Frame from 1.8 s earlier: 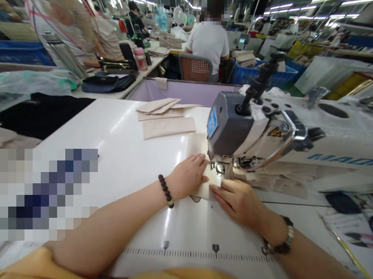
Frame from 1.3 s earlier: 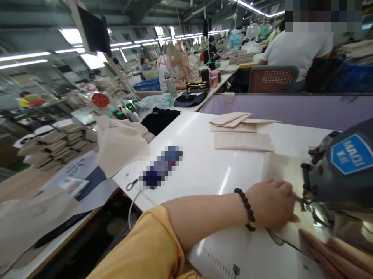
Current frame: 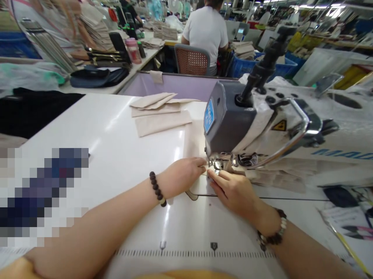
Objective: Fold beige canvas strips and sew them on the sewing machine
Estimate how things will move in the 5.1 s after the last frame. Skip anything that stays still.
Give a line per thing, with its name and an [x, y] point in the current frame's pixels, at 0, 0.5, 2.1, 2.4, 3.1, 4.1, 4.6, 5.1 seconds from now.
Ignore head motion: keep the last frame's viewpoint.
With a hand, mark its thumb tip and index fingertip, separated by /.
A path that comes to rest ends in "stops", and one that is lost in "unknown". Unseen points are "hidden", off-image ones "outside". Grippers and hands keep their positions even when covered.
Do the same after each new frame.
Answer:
folded beige canvas strip: [196, 149] [195, 145] [175, 161] [177, 154] [169, 151] [196, 160] [197, 155] [197, 156]
left hand: [202, 172]/[202, 177] [202, 166]/[206, 168] [205, 180]/[209, 177] [204, 169]/[207, 170] [176, 144]/[185, 141] [205, 179]/[207, 172] [206, 174]/[208, 169] [207, 180]/[205, 180]
right hand: [212, 182]/[207, 171] [211, 182]/[208, 171] [214, 183]/[211, 174] [214, 184]/[211, 176] [215, 183]/[211, 176] [215, 188]/[213, 185] [215, 184]/[213, 180] [215, 187]/[214, 187]

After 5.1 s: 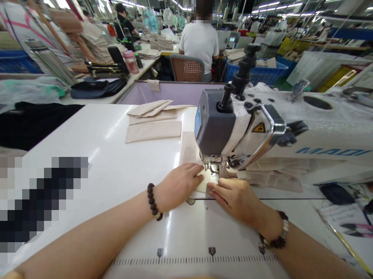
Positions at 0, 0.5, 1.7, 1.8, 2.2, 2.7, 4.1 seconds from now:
folded beige canvas strip: [193, 160] [190, 154] [171, 182] [171, 182] [172, 175] [173, 159] [142, 123]
left hand: [203, 183]/[202, 184] [202, 180]/[206, 182] [203, 204]/[200, 204] [202, 205]/[202, 205] [201, 195]/[203, 196] [201, 178]/[205, 173] [147, 144]/[156, 138]
right hand: [211, 190]/[211, 190] [211, 185]/[207, 177] [219, 189]/[213, 191] [219, 194]/[212, 196] [218, 192]/[212, 194] [218, 186]/[207, 176] [247, 181]/[239, 181]

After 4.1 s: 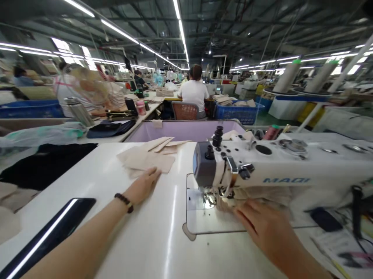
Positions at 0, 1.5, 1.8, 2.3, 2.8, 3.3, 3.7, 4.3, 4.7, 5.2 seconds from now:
folded beige canvas strip: [150, 160] [161, 157] stops
folded beige canvas strip: hidden [258, 253] [213, 268] [199, 240] [201, 250] [197, 257] [196, 257] [194, 254] [190, 255] [188, 254]
left hand: [153, 179]/[161, 173] [223, 268]/[239, 257] outside [159, 245]/[156, 259] [160, 251]/[168, 219] [153, 263]/[164, 247] [152, 262]/[161, 253] [152, 261]/[159, 252] [153, 258]/[158, 244] [154, 257]/[158, 242]
right hand: [239, 209]/[234, 211] outside outside [238, 253]/[235, 219] [235, 263]/[228, 243] [231, 261]/[225, 245] [229, 262]/[224, 244] [228, 260]/[223, 243] [227, 251]/[220, 242] [228, 250]/[220, 240]

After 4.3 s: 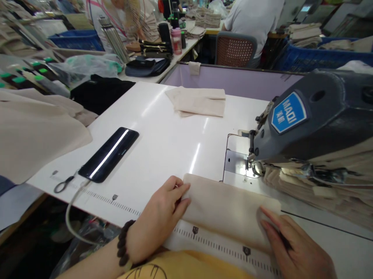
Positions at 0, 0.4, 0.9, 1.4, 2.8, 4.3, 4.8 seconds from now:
folded beige canvas strip: [227, 208] [224, 207] [222, 206] [221, 206] [220, 204] [234, 153] [235, 156]
left hand: [186, 197]/[192, 192] [188, 195]/[191, 185] [189, 196]/[192, 184] [189, 195]/[191, 184] [199, 207]/[205, 187] [242, 176]/[244, 166] unknown
right hand: [266, 228]/[260, 211] [270, 223]/[259, 210] [270, 221]/[258, 208] [269, 218]/[258, 207] [236, 224]/[230, 201] [259, 190]/[246, 177] [263, 198]/[252, 197]

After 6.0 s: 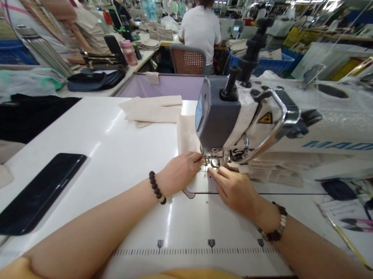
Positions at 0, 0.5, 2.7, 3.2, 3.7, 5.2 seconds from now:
folded beige canvas strip: [189, 143] [171, 171] hidden hidden [157, 150] [194, 156]
left hand: [204, 169]/[203, 168] [211, 187]/[203, 179] unknown

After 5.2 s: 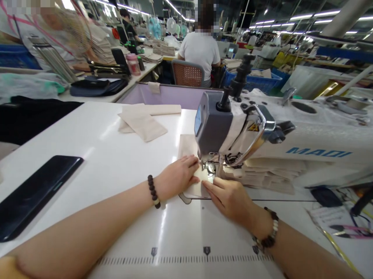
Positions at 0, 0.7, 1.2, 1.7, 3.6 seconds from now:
folded beige canvas strip: [191, 161] [190, 160] [190, 160] [188, 153] [170, 167]
right hand: [209, 189]/[203, 185] [209, 187]/[203, 182] [209, 191]/[203, 186] [209, 185]/[204, 176] [215, 189]/[203, 178]

